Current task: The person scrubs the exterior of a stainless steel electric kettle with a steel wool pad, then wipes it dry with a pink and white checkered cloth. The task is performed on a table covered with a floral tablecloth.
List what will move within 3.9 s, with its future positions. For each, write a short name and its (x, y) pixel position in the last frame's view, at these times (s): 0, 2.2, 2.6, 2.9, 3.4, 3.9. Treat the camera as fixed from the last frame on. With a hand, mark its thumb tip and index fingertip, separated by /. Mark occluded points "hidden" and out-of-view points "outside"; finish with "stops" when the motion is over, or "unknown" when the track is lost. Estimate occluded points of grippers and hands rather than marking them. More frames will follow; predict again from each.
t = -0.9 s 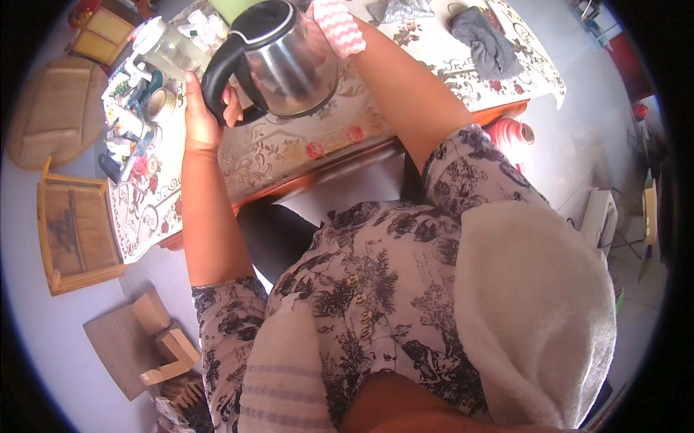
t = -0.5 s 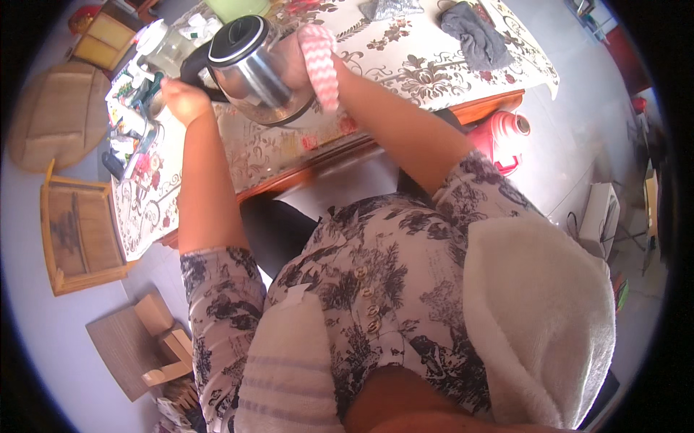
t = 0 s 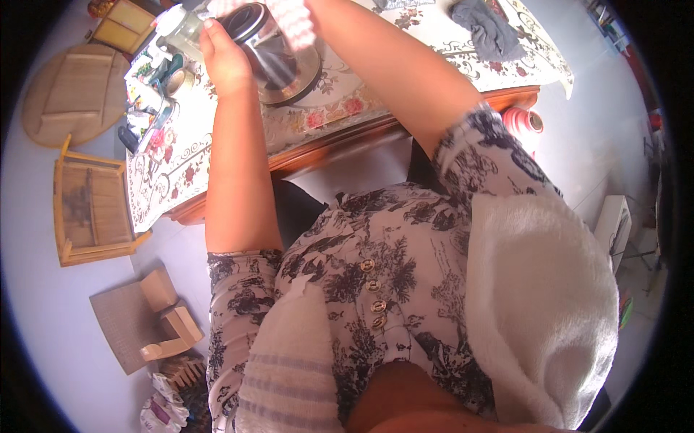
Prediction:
stainless steel electric kettle: (269, 54) (176, 107) (181, 101) (177, 112) (176, 118) (176, 118)
pink and white checkered cloth: (291, 19) (230, 92) (258, 92) (295, 89) (493, 60) hidden
left hand: (207, 22)/(213, 21) (146, 99)/(142, 107) (225, 116)/(164, 122) (212, 128)/(156, 131) (249, 162)/(238, 146) (280, 111)/(268, 102)
right hand: (250, 3)/(248, 7) (214, 78)/(206, 93) (242, 71)/(232, 82) (272, 79)/(266, 98) (489, 31)/(472, 34) outside

